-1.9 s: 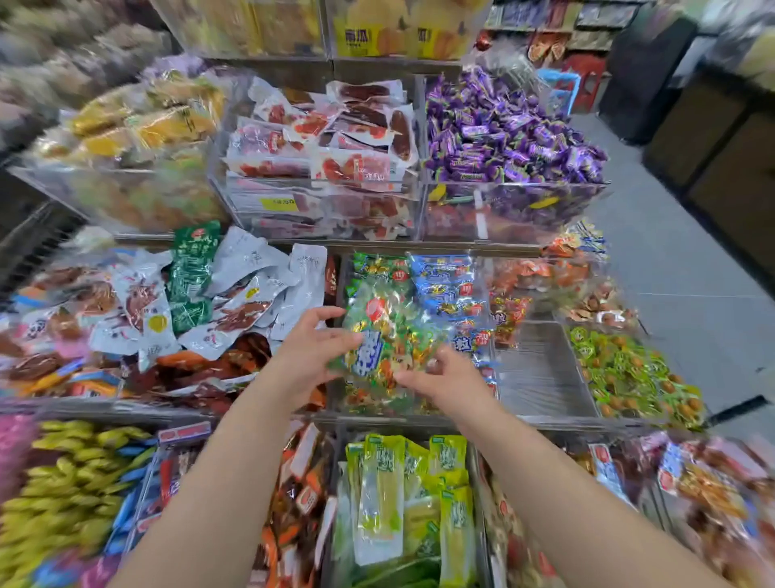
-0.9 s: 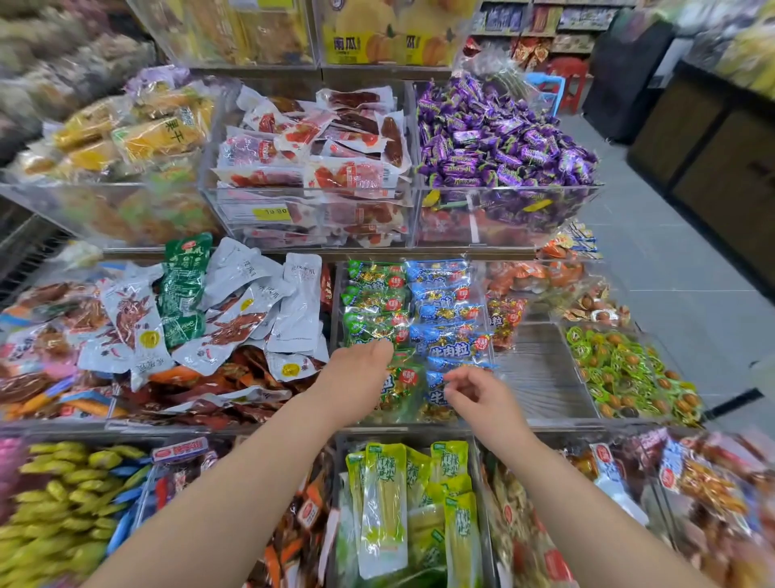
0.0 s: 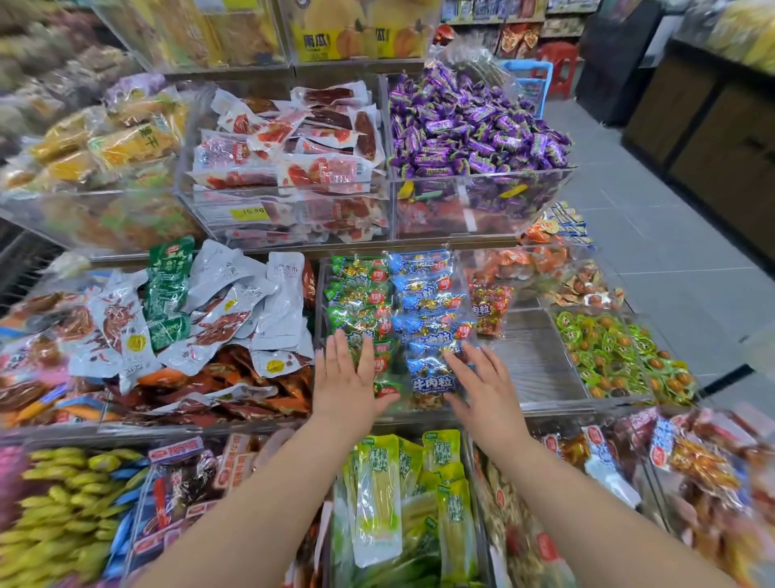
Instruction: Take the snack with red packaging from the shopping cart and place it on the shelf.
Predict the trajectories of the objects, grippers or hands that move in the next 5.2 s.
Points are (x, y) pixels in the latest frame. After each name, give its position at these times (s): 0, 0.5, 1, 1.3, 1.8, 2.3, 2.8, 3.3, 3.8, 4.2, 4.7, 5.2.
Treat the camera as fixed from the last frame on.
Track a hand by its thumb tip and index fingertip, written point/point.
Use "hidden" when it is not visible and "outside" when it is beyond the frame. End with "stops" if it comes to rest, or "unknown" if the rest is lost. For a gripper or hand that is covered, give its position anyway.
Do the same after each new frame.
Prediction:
left hand: (397, 384)/(360, 330) (396, 390)/(361, 325) (396, 394)/(366, 336) (432, 483)/(433, 478) outside outside outside outside outside outside outside outside
right hand: (446, 396)/(446, 355) (445, 391)/(442, 351) (498, 418)/(496, 394) (584, 529)/(577, 516) outside outside outside outside outside outside outside outside

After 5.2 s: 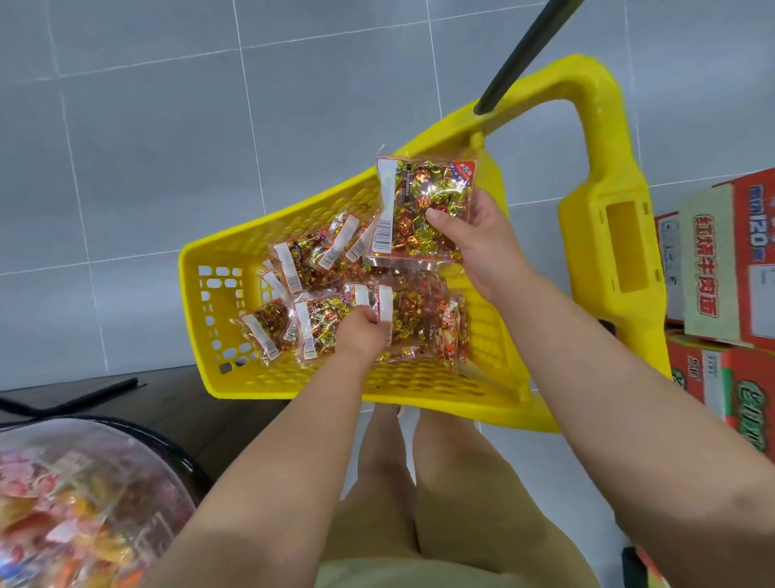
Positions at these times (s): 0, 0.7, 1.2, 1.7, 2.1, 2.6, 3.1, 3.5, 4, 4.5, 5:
red snack packet: (423, 210) (412, 219) (391, 224) hidden hidden hidden hidden hidden hidden hidden hidden
red snack packet: (369, 318) (334, 249) (385, 244) (404, 234) (393, 265) (110, 472) outside outside outside outside outside
red snack packet: (409, 318) (409, 318) (409, 318) (394, 317) (321, 362) outside outside outside outside outside outside
left hand: (385, 322)/(375, 326) (306, 263)/(295, 260) (354, 238)/(353, 252) (381, 316)/(368, 321) (325, 345)/(327, 338) outside/(70, 570) outside outside outside outside outside
right hand: (424, 216)/(434, 192) (414, 223)/(426, 195) (391, 240)/(400, 216) (409, 228)/(422, 214) (394, 246)/(410, 239) (179, 375)/(180, 358) outside outside outside outside outside

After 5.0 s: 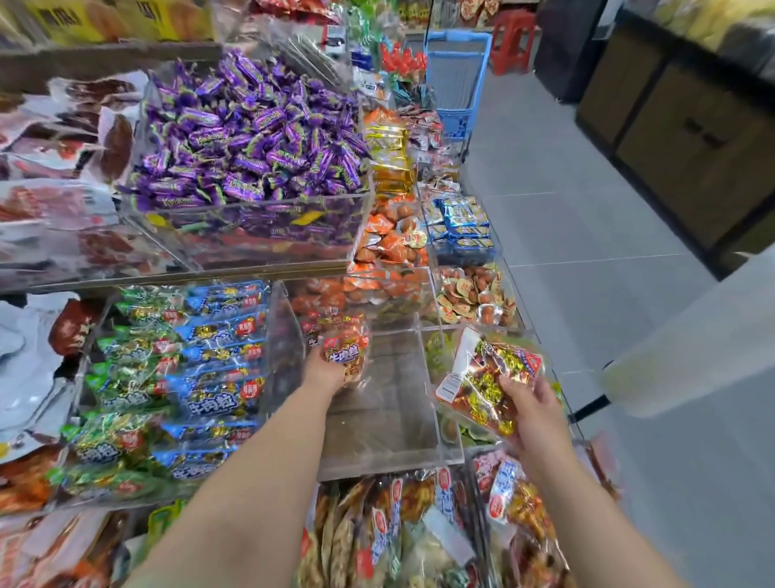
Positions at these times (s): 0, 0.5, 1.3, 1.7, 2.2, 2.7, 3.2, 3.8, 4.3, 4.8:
red snack packet: hidden hidden hidden hidden (380, 415) (366, 374) (307, 373) (332, 352) (333, 340) (338, 342)
red snack packet: (489, 382) (501, 379) (495, 376) (461, 385) (312, 405) (248, 368) (235, 360) (251, 345) stops
red snack packet: (343, 348) (338, 346) (322, 342) (331, 338) stops
left hand: (344, 368)/(336, 348) (358, 383)/(382, 346) (355, 366)/(374, 328) (380, 337)/(382, 344) (307, 405)/(305, 385) (246, 350)/(161, 304) (237, 346)/(218, 336) (246, 336)/(227, 329) (242, 342)/(227, 333) (243, 345)/(228, 330)
right hand: (501, 372)/(527, 365) (508, 373)/(519, 364) (498, 370)/(504, 365) (473, 385)/(497, 355) (387, 389)/(415, 368) (373, 356)/(417, 315) (358, 401)/(341, 353) (341, 352)/(346, 344) (337, 364)/(349, 313) (318, 373)/(364, 323)

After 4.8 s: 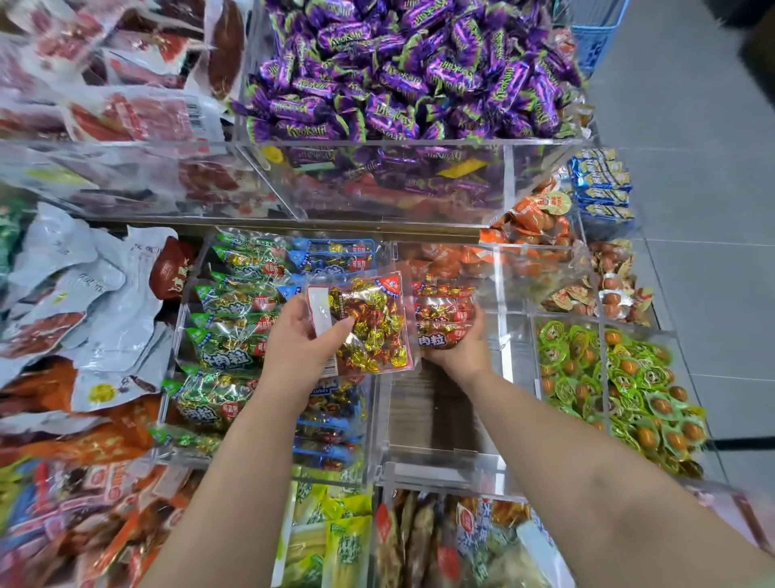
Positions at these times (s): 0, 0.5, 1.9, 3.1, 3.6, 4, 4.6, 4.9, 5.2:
red snack packet: (443, 320) (438, 335) (438, 335) (438, 335) (438, 335) hidden hidden hidden hidden
red snack packet: (361, 325) (360, 328) (437, 353) (432, 363) (432, 363) hidden hidden hidden hidden
left hand: (350, 319)/(335, 299) (356, 313)/(330, 295) (388, 339)/(353, 275) (382, 333)/(358, 287) outside outside outside outside outside
right hand: (414, 351)/(470, 299) (460, 367)/(512, 305) (421, 376)/(482, 321) (490, 390)/(501, 373) outside outside outside outside outside

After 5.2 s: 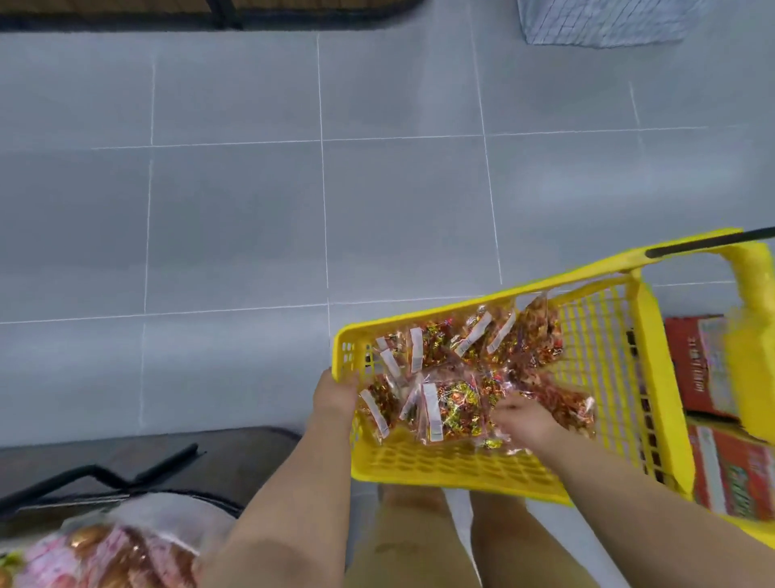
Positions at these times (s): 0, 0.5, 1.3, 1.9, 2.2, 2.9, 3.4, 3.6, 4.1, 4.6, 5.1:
red snack packet: (453, 409) (444, 408) (427, 401) (413, 411) (428, 398) (441, 397) (433, 416) hidden hidden hidden hidden
red snack packet: (513, 333) (513, 333) (513, 332) (529, 338) (556, 387) (543, 383) (448, 388) (426, 398) (388, 430) (333, 573) outside
red snack packet: (477, 337) (477, 337) (477, 337) (477, 337) (477, 337) (477, 337) (478, 346) (464, 352) (479, 364) (402, 424) outside
left hand: (356, 370)/(352, 377) (345, 368)/(353, 377) (418, 391)/(418, 384) (406, 397)/(407, 392) (418, 380)/(416, 374) (432, 382)/(433, 375) (445, 381)/(423, 369) (423, 390)/(403, 380) (392, 420)/(375, 416) (331, 587)/(314, 573) outside
right hand: (492, 419)/(491, 421) (441, 403)/(469, 388) (490, 342)/(524, 335) (535, 360)/(544, 333) (567, 388)/(570, 390) (555, 360)/(558, 361) (481, 340)/(476, 341) (470, 371)/(488, 350) (495, 377)/(502, 352) (424, 441)/(410, 393) outside

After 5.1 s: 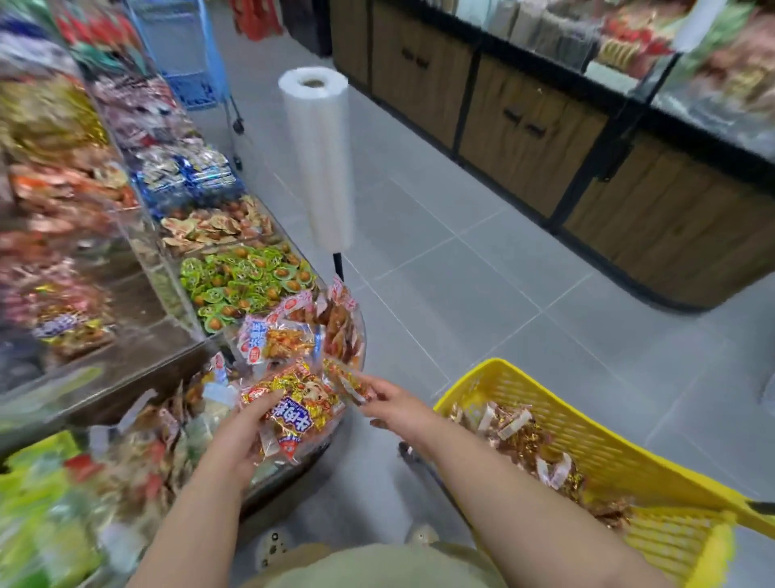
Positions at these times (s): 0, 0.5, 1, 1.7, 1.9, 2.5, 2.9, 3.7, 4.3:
red snack packet: (291, 406) (55, 381) outside outside outside outside outside (61, 312) (74, 331)
red snack packet: (348, 381) (113, 354) (39, 282) (20, 312) (24, 300) outside stops
left hand: (292, 391)/(286, 396) (53, 363)/(59, 364) outside outside outside outside outside outside outside
right hand: (359, 408)/(350, 376) (126, 361)/(190, 314) (97, 294)/(133, 273) (52, 342)/(83, 302) (57, 342)/(89, 290) (60, 301)/(101, 279) outside/(17, 254) (51, 324)/(63, 302) (61, 294)/(80, 315)

